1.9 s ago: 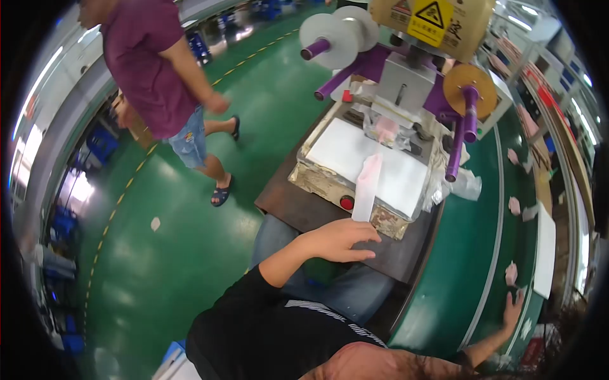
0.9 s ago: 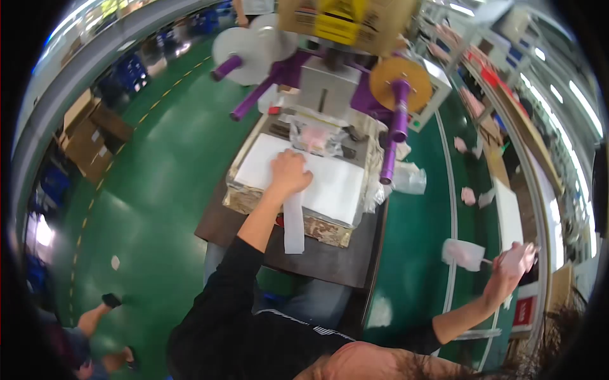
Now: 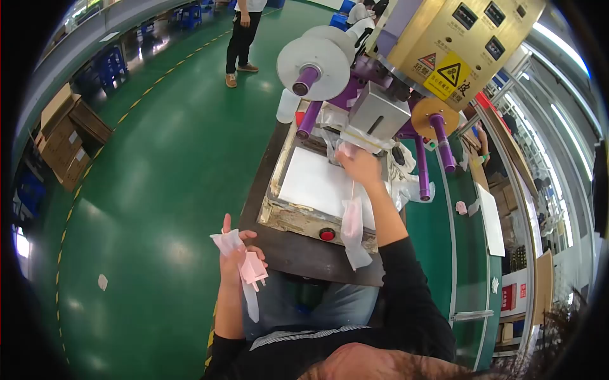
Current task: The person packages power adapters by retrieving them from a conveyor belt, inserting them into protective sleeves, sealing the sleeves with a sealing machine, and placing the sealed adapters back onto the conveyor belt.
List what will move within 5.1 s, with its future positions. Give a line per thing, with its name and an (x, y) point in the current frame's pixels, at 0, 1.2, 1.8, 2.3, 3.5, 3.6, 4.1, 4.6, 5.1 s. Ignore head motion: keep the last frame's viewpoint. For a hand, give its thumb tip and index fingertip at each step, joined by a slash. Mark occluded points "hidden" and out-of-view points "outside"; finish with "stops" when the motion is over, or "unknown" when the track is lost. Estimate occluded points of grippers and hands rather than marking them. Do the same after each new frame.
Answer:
pink power adapter with sleeved cable: (251, 268) (267, 246) (383, 261) outside outside stops
pink power adapter with sleeved cable: (348, 150) (346, 154) (346, 154) (346, 154) (346, 154) (346, 154) (349, 155) (343, 166) (283, 234)
pink power adapter with sleeved cable: (461, 207) (461, 207) (461, 207) (461, 207) (461, 207) (473, 235) (511, 230) (419, 224) (352, 157)
left hand: (243, 247)/(228, 215) (272, 229)/(256, 201) (374, 291)/(380, 254) (356, 171)/(348, 170) (348, 182)/(342, 176) (349, 181)/(342, 174) (342, 180)/(339, 171) (351, 191)/(353, 156) (277, 227)/(270, 188)
right hand: (339, 153)/(355, 151) (367, 275)/(382, 250) (392, 299)/(380, 245) (463, 375)/(467, 375) (463, 246)/(470, 229) (464, 245)/(468, 231) (496, 236)/(502, 221) (408, 236)/(416, 209) (346, 164)/(361, 150)

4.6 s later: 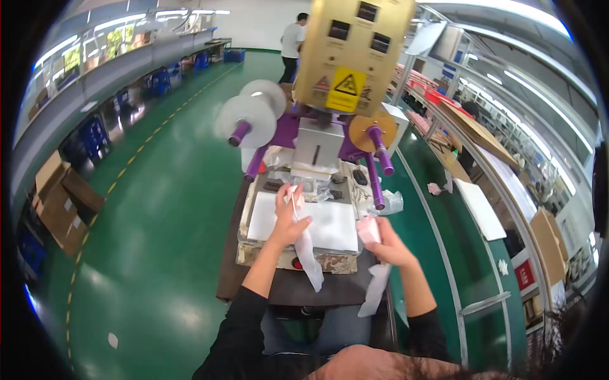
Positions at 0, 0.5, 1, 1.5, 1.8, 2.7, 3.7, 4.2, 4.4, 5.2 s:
pink power adapter with sleeved cable: (294, 198) (250, 264) (240, 269) (244, 270) (247, 268) (457, 267) (497, 372) hidden hidden hidden
pink power adapter with sleeved cable: (368, 230) (306, 189) (299, 181) (307, 187) stops
left hand: (306, 218)/(300, 187) (243, 258)/(235, 228) (231, 261)/(232, 243) (229, 259)/(234, 244) (225, 258)/(234, 243) (342, 274)/(346, 257) (310, 207)/(300, 210) (312, 207)/(305, 211) stops
right hand: (367, 245)/(370, 218) (302, 196)/(314, 181) (288, 187)/(306, 170) (356, 243)/(372, 234) (345, 293)/(349, 273) (434, 264)/(425, 249) (425, 240)/(441, 240) (414, 230)/(427, 228) stops

